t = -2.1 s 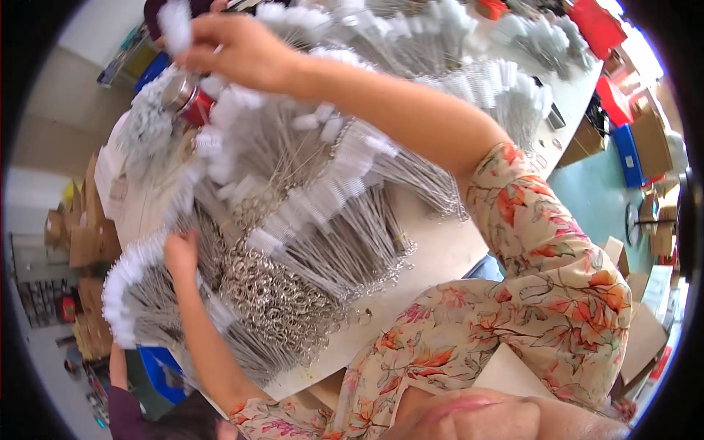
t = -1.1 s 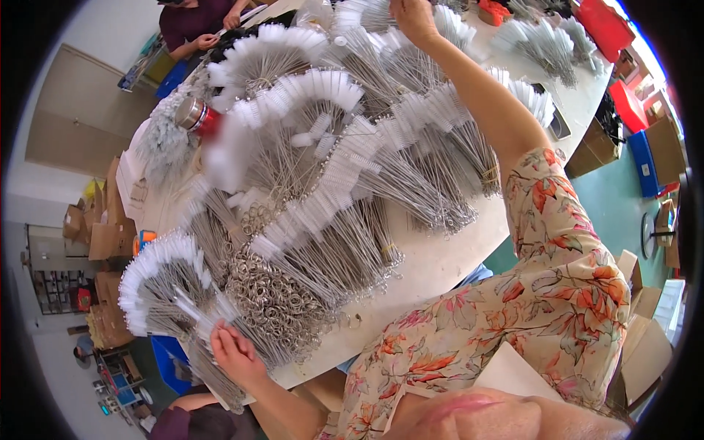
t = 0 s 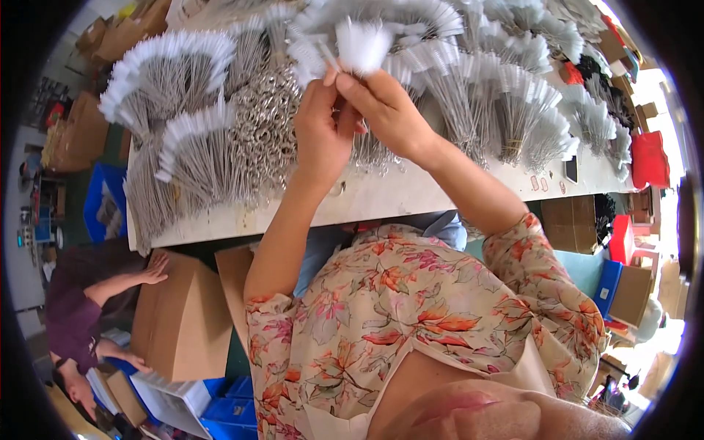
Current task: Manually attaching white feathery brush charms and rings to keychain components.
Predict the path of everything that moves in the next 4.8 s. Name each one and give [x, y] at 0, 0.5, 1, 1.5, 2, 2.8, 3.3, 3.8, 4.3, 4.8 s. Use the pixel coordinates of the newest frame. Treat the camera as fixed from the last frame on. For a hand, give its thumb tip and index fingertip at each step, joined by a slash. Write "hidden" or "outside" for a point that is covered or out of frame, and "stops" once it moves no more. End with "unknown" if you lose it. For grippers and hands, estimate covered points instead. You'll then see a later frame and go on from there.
bunch of white wire brushes: [357, 66] [391, 133] [383, 224] [404, 192] [400, 176] [319, 188] [417, 180] [422, 185] stops
metal key ring: hidden hidden hidden [311, 186] [325, 200] [310, 187] [367, 196] [369, 189] stops
left hand: [345, 98]/[339, 76] [375, 191]/[376, 179] [374, 224]/[369, 212] [313, 192]/[308, 192] [318, 199]/[319, 188] [309, 196]/[294, 171] [218, 149]/[209, 149] [218, 141]/[214, 145] [133, 171]/[129, 182] [135, 198]/[131, 204]
right hand: [348, 79]/[332, 77] [404, 130]/[397, 137] [382, 220]/[384, 224] [368, 192]/[367, 189] [348, 225]/[335, 216] [323, 186]/[317, 190] [374, 193]/[375, 188] [322, 97]/[330, 90] [472, 29]/[463, 29] [476, 84]/[477, 84]

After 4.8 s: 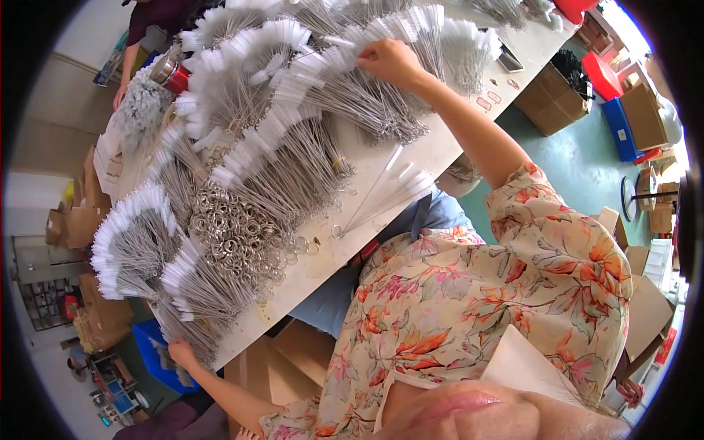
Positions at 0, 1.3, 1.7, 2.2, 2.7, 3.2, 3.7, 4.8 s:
bunch of white wire brushes: [383, 198] [383, 198] [383, 198] [383, 198] [383, 198] [377, 200] [305, 280] [274, 283]
metal key ring: [337, 231] [337, 231] [337, 231] [337, 231] [335, 232] [334, 233] [287, 284] [247, 288]
bunch of thin white wire brushes: [350, 46] [438, 20] [273, 279] [296, 233] [348, 249] [429, 173] [310, 277] [268, 283]
left hand: [179, 337]/[180, 343] [234, 250]/[247, 238] [268, 224]/[257, 223] [296, 244]/[234, 225] [336, 253]/[321, 244] [332, 236]/[330, 241] [284, 288]/[279, 276] [241, 287]/[240, 276]
right hand: [362, 60]/[364, 57] outside [279, 207]/[264, 200] [291, 223]/[290, 233] [352, 234]/[357, 238] [401, 189]/[395, 186] [313, 271]/[313, 272] [268, 277]/[266, 275]

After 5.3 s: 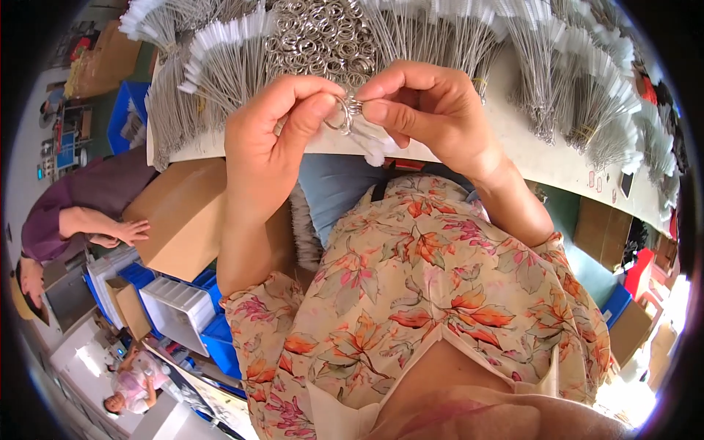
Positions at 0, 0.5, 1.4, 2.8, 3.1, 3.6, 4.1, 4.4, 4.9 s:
bunch of white wire brushes: [363, 132] [246, 179] [320, 194] hidden hidden hidden hidden hidden hidden
metal key ring: [339, 113] [244, 140] hidden hidden hidden hidden hidden hidden hidden
bunch of thin white wire brushes: [363, 130] [254, 171] [321, 194] hidden hidden hidden hidden hidden hidden
bunch of white wire brushes: hidden hidden hidden outside outside outside outside [201, 13] [206, 105]
left hand: [328, 95]/[337, 86] [211, 142]/[232, 128] [344, 194]/[344, 191] outside outside outside outside [210, 25]/[221, 18] [207, 113]/[224, 105]
right hand: [372, 110]/[364, 104] [317, 134]/[311, 125] [356, 151]/[359, 151] outside outside unknown

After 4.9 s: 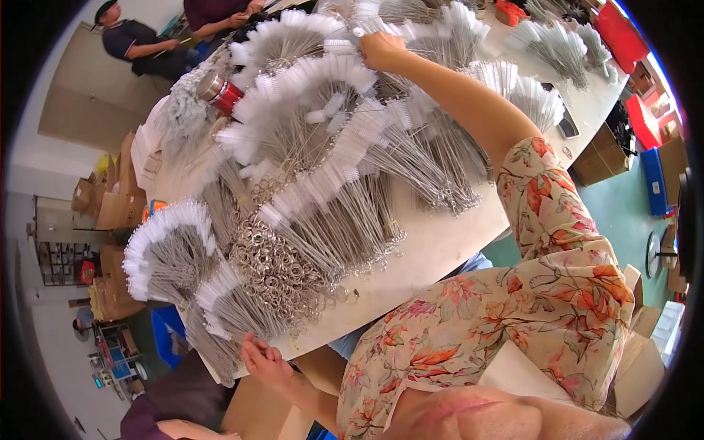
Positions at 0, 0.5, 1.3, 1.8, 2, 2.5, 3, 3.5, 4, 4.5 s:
bunch of white wire brushes: [240, 339] [267, 311] [328, 268] [272, 307] [273, 317] [285, 351] [261, 394] [235, 394] [360, 312] [360, 331]
left hand: [244, 344]/[250, 333] [260, 313]/[270, 302] [333, 267]/[325, 261] [282, 297]/[288, 287] [282, 309]/[287, 299] [295, 341]/[299, 331] [258, 394]/[260, 385] [248, 384]/[252, 377] [374, 319]/[380, 312] [374, 333]/[381, 325]
right hand: [368, 61]/[368, 53] [365, 15]/[368, 16] [320, 295]/[302, 276] [393, 293]/[390, 291] [414, 285]/[411, 285] [435, 278]/[429, 279] [441, 212]/[437, 214] [457, 256]/[454, 256] [513, 245]/[511, 244] [526, 236]/[525, 235]

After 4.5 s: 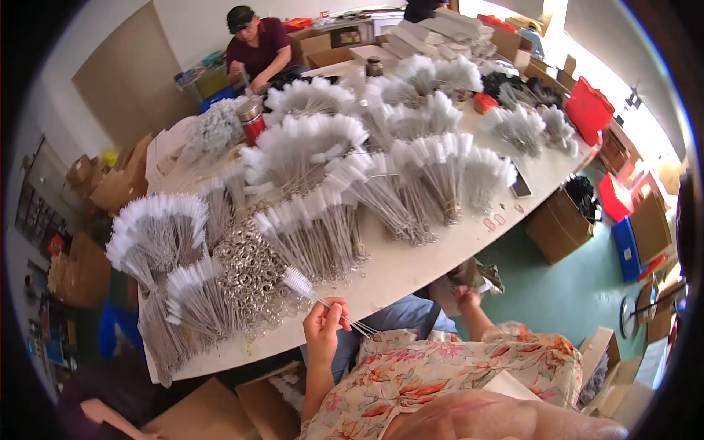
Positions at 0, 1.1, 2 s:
bunch of white wire brushes: [324, 305] [290, 347] [338, 271]
left hand: [338, 306]/[344, 303] [300, 306]/[294, 304] [323, 295]/[314, 291]
right hand: [477, 280]/[477, 279] [320, 284]/[319, 300] [320, 280]/[318, 277]

